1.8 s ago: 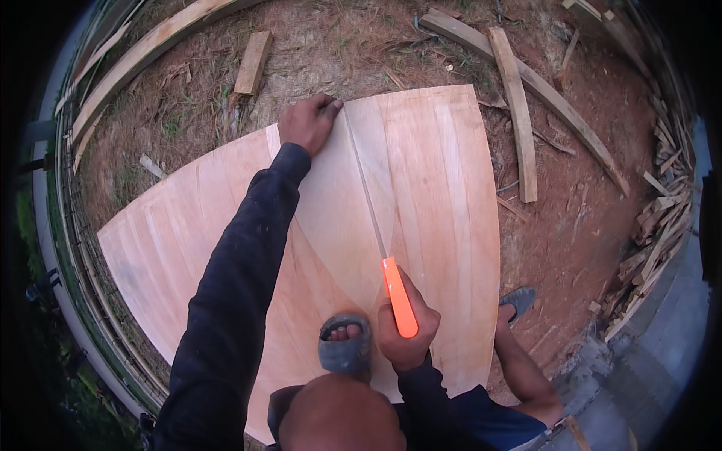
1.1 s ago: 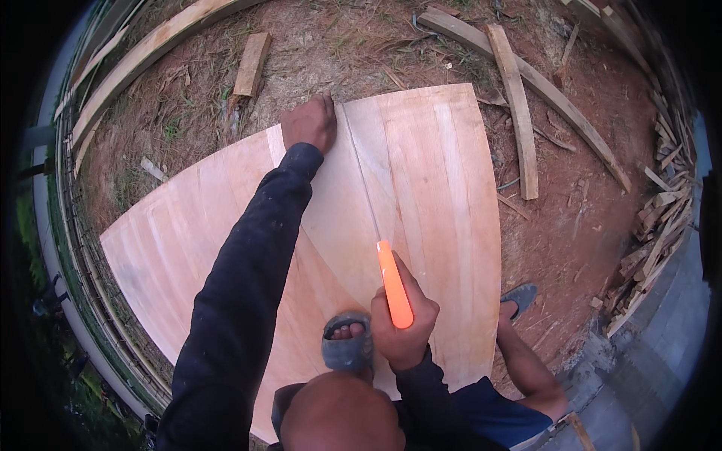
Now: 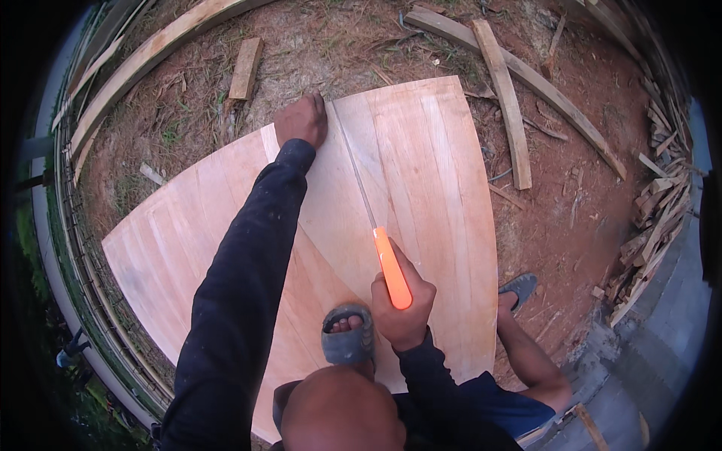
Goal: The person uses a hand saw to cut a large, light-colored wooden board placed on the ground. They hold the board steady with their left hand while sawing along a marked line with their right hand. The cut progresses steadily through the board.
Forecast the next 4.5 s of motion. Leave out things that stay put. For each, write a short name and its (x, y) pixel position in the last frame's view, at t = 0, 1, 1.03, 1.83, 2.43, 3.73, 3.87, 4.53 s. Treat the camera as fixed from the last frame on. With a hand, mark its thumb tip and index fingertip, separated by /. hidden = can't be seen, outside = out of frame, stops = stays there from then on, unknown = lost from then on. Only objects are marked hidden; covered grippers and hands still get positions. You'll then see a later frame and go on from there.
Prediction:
hand saw with orange handle: (378, 229) (349, 111) (351, 116) (379, 228) (378, 222) (387, 243) (347, 126) (345, 107)
right hand: (383, 272)/(388, 231) (348, 154)/(353, 131) (352, 166)/(358, 140) (381, 274)/(390, 232) (380, 270)/(389, 230) (388, 293)/(394, 250) (352, 187)/(360, 155) (351, 166)/(358, 148)

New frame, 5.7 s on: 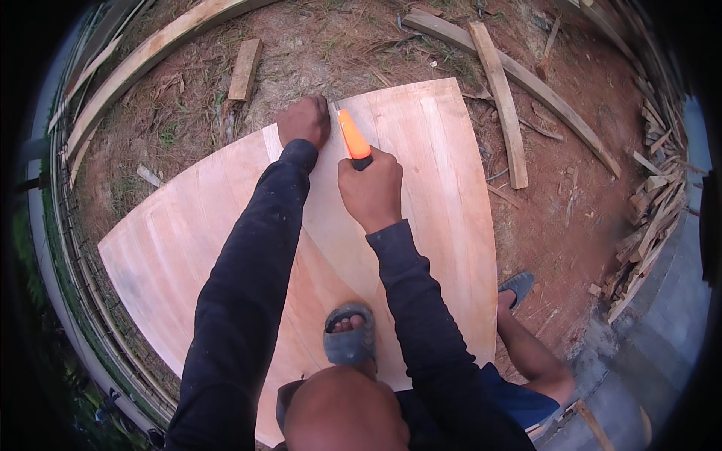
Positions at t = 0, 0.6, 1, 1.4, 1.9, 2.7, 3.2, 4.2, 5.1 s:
hand saw with orange handle: (344, 117) (344, 137) (396, 286) (348, 143) (340, 123) (344, 122) (369, 222) (362, 171) (407, 309)
right hand: (352, 174)/(359, 157) (354, 194)/(360, 167) (398, 328)/(404, 287) (356, 199)/(363, 178) (348, 177)/(355, 155) (351, 178)/(356, 161) (381, 277)/(383, 244) (365, 229)/(368, 208) (404, 333)/(401, 318)

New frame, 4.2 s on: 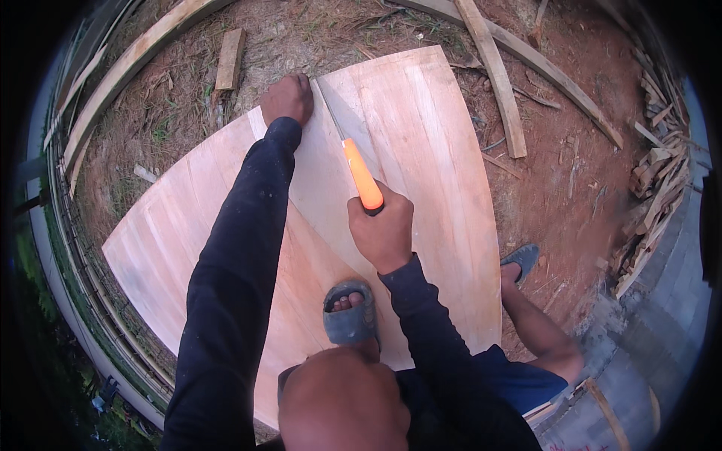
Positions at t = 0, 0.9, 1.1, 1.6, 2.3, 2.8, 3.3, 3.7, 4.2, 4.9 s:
hand saw with orange handle: (349, 143) (402, 283) (330, 113) (404, 290) (402, 290) (389, 269) (335, 119) (379, 234) (407, 305) (409, 308)
right hand: (355, 202)/(357, 180) (400, 308)/(397, 292) (347, 168)/(353, 174) (405, 318)/(403, 310) (406, 320)/(403, 310) (392, 298)/(390, 288) (348, 177)/(351, 170) (388, 277)/(387, 267) (409, 328)/(407, 317) (411, 329)/(409, 313)

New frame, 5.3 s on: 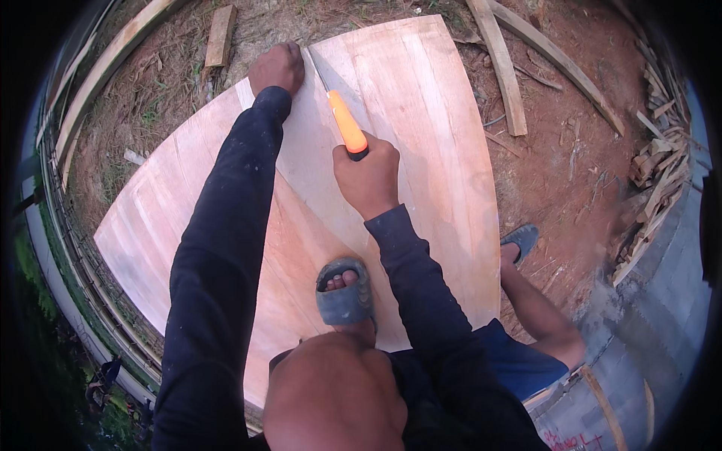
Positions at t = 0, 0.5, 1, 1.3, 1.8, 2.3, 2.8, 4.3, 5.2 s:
hand saw with orange handle: (335, 98) (336, 119) (404, 285) (335, 98) (352, 151) (403, 291) (340, 144) (413, 316) (352, 152)
right hand: (344, 156)/(350, 160) (352, 178)/(357, 183) (407, 313)/(404, 300) (349, 154)/(355, 161) (365, 212)/(368, 214) (407, 318)/(406, 305) (357, 202)/(360, 201) (415, 341)/(415, 328) (364, 214)/(367, 215)

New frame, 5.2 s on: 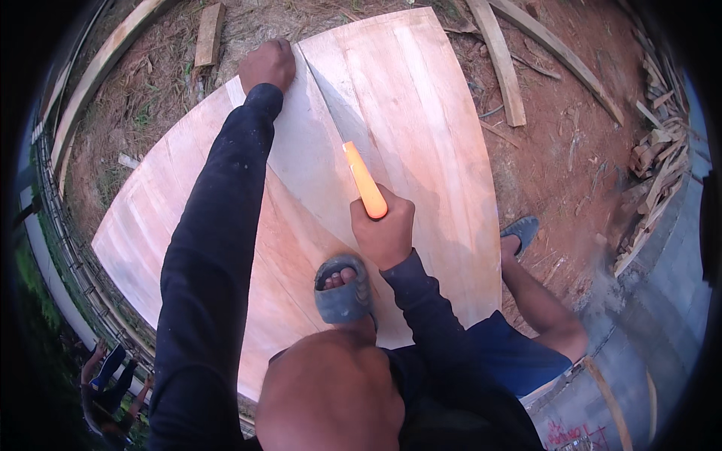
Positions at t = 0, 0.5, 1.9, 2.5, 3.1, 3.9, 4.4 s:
hand saw with orange handle: (349, 145) (416, 311) (385, 236) (407, 287) (417, 316) (379, 220) (418, 320)
right hand: (362, 209)/(365, 209) (418, 338)/(417, 331) (397, 286)/(396, 282) (410, 312)/(408, 305) (419, 340)/(419, 329) (389, 263)/(389, 259) (420, 342)/(419, 332)

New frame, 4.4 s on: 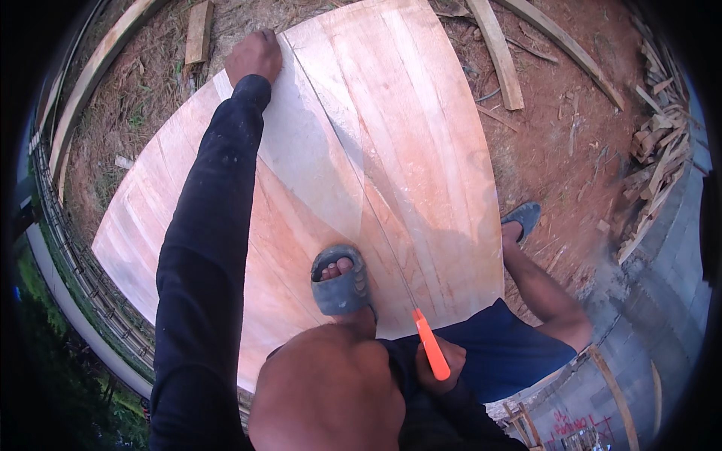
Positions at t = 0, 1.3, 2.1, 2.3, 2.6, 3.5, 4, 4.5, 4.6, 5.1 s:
hand saw with orange handle: (416, 310) (418, 316) (391, 258) (354, 159) (422, 319) (360, 172) (415, 299) (408, 287) (417, 318) (402, 267)
right hand: (419, 333)/(418, 323) (423, 341)/(422, 330) (400, 295)/(398, 286) (373, 220)/(372, 217) (425, 343)/(425, 331) (375, 225)/(375, 220) (418, 323)/(416, 315) (414, 319)/(412, 309) (422, 341)/(421, 331) (410, 302)/(410, 296)

